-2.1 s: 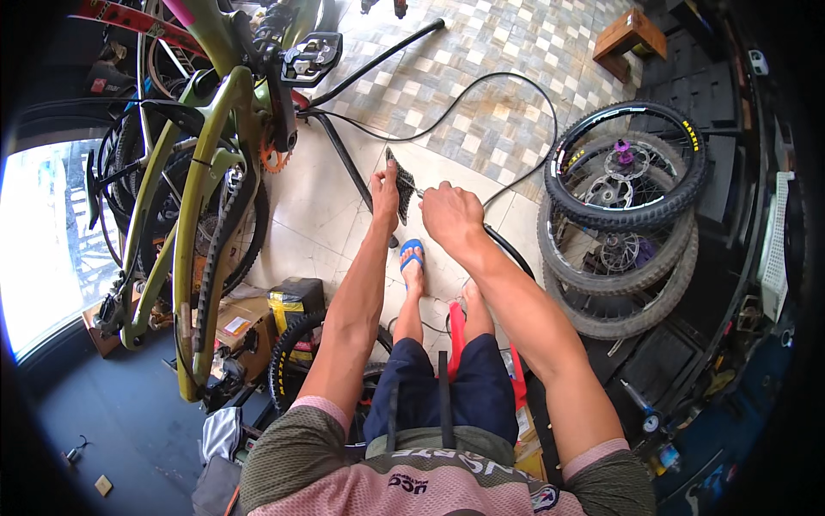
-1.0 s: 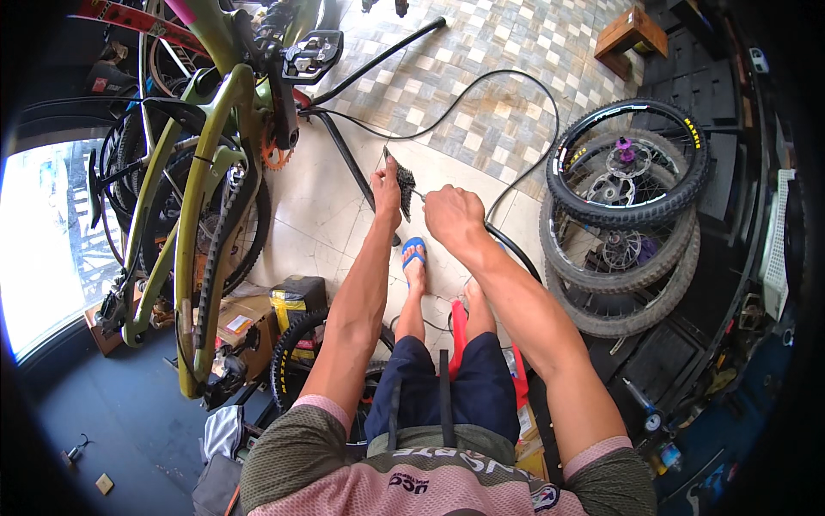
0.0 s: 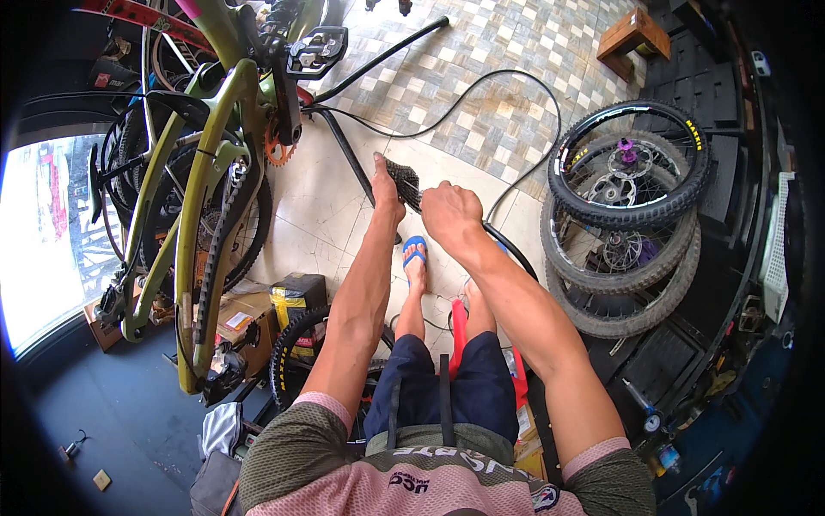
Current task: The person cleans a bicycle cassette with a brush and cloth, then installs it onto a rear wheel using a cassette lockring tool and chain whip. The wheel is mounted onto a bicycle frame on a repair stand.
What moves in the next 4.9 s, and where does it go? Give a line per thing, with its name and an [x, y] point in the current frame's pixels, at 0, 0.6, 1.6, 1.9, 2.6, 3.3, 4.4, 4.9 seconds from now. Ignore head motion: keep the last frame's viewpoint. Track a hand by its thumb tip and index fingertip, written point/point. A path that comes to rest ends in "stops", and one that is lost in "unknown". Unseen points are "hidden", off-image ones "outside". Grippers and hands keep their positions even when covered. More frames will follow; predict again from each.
air blow gun with hose: [424, 196] [426, 197] [428, 196] [425, 191] [424, 193] [423, 199] [458, 209] [460, 186]
left hand: [377, 154]/[396, 167] [357, 167]/[395, 166] [353, 171]/[393, 164] [355, 169]/[393, 162] [360, 158]/[384, 159] [356, 164]/[378, 166] [343, 177]/[374, 162] [374, 175]/[403, 175]
right hand: [429, 206]/[437, 210] [426, 211]/[438, 213] [430, 208]/[442, 210] [435, 203]/[440, 207] [426, 202]/[437, 207] [426, 213]/[437, 216] [461, 219]/[469, 220] [465, 199]/[475, 203]

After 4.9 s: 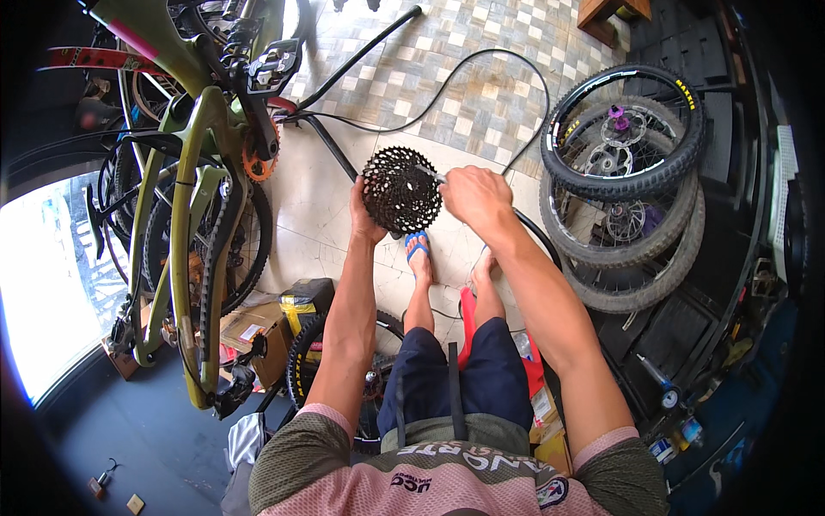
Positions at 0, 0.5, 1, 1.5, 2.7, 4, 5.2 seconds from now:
black bicycle cassette: [401, 190] [409, 200] [398, 188] [408, 194] [426, 200] [400, 192] [403, 188]
air blow gun with hose: [441, 179] [443, 172] [453, 208] [461, 164] [493, 206] [439, 221] [431, 220]
left hand: [358, 177]/[387, 173] [369, 182]/[396, 181] [355, 173]/[386, 169] [393, 183]/[403, 179] [380, 196]/[412, 186] [360, 189]/[387, 178] [368, 186]/[388, 177]
right hand: [448, 192]/[459, 195] [446, 178]/[456, 179] [459, 211]/[467, 216] [447, 167]/[460, 175] [481, 210]/[498, 212] [442, 231]/[457, 229] [438, 232]/[448, 233]

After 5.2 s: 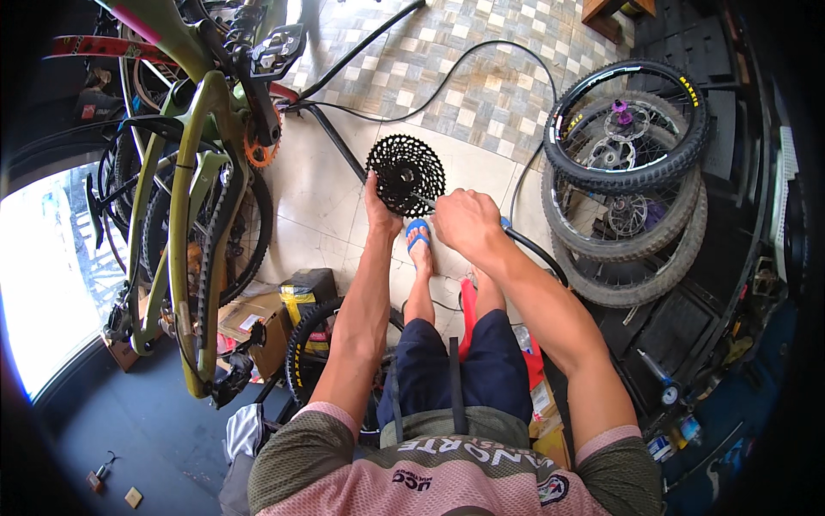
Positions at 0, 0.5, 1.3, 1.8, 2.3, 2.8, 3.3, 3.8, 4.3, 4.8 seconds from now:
air blow gun with hose: [434, 206] [427, 204] [426, 200] [424, 195] [428, 182] [430, 184] [442, 182] [451, 178] [457, 190] [457, 198]
left hand: [371, 172]/[392, 164] [374, 175]/[394, 169] [374, 174]/[397, 168] [380, 174]/[397, 172] [380, 174]/[397, 175] [381, 173]/[398, 173] [375, 175]/[392, 173] [371, 178]/[390, 173] [354, 174]/[386, 169] [359, 170]/[392, 164]
right hand: [441, 219]/[451, 220] [433, 219]/[444, 221] [427, 214]/[441, 217] [427, 210]/[440, 209] [431, 197]/[446, 198] [434, 197]/[450, 199] [456, 192]/[462, 195] [457, 188]/[468, 194] [463, 199]/[476, 200] [465, 209]/[477, 209]

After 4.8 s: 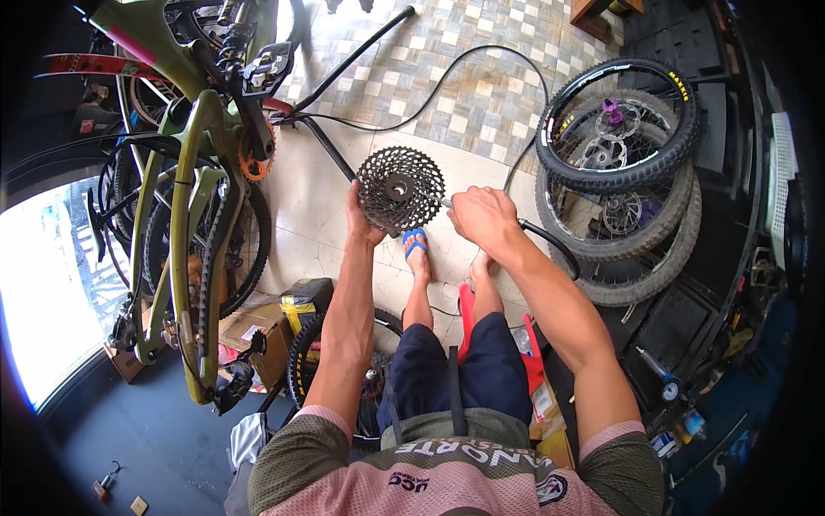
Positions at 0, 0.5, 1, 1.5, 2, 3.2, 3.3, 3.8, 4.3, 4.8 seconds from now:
black bicycle cassette: [400, 190] [401, 197] [438, 282] [651, 368] [757, 372] outside outside outside outside outside
air blow gun with hose: [449, 204] [452, 219] [632, 338] [723, 304] [709, 329] stops
olive green cloth: hidden hidden [726, 342] [726, 342] [733, 349] [536, 441] [622, 434] [551, 421] [542, 461] [535, 430]
left hand: [352, 181]/[384, 174] [357, 186]/[387, 180] [394, 260]/[429, 255] [654, 375]/[658, 347] [762, 392]/[766, 357] outside outside outside outside outside
right hand: [454, 215]/[467, 215] [456, 232]/[468, 230] [618, 359]/[630, 349] [719, 307]/[710, 307] [731, 374]/[735, 377] outside outside outside outside outside

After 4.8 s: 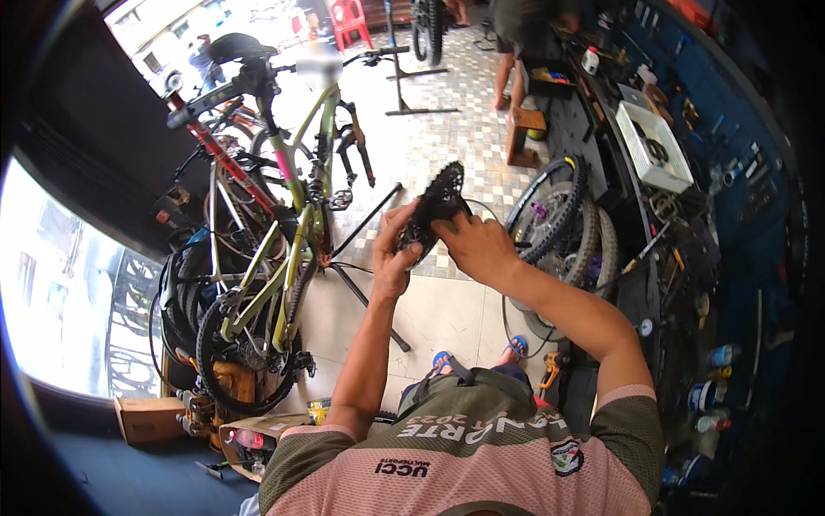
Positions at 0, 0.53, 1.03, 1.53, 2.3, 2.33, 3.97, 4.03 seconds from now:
black bicycle cassette: [432, 210] [411, 225] [430, 236] [419, 236] [420, 231] [420, 231] [441, 234] [457, 235]
olive green cloth: [447, 213] [440, 260] [452, 266] [435, 229] [456, 269] [456, 269] [495, 261] [499, 267]
left hand: [417, 250]/[415, 205] [395, 265]/[387, 217] [420, 273]/[409, 240] [399, 245]/[400, 217] [411, 245]/[406, 215] [411, 246]/[406, 215] [428, 282]/[432, 233] [439, 288]/[457, 248]
right hand: [454, 246]/[437, 221] [430, 242]/[412, 237] [446, 253]/[431, 248] [448, 243]/[432, 237] [440, 247]/[428, 243] [437, 247]/[426, 245] [503, 199]/[456, 217] [501, 205]/[460, 216]

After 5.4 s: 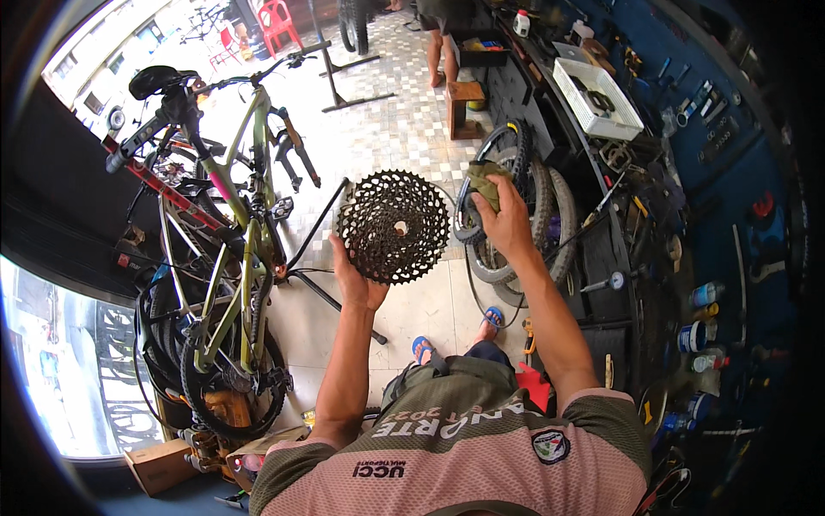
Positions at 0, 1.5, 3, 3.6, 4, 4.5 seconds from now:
black bicycle cassette: [394, 227] [636, 181] [614, 179] [545, 172] [473, 213] [422, 252]
olive green cloth: [487, 182] [641, 190] stops
left hand: [332, 233]/[374, 212] [610, 151]/[617, 165] [599, 156]/[603, 166] [528, 196]/[526, 166] [452, 253]/[447, 207] [404, 298]/[396, 246]
right hand: [470, 198]/[480, 180] [657, 196]/[648, 187] [694, 307]/[711, 301] [579, 216]/[566, 175] [491, 256]/[478, 216] [454, 290]/[433, 249]

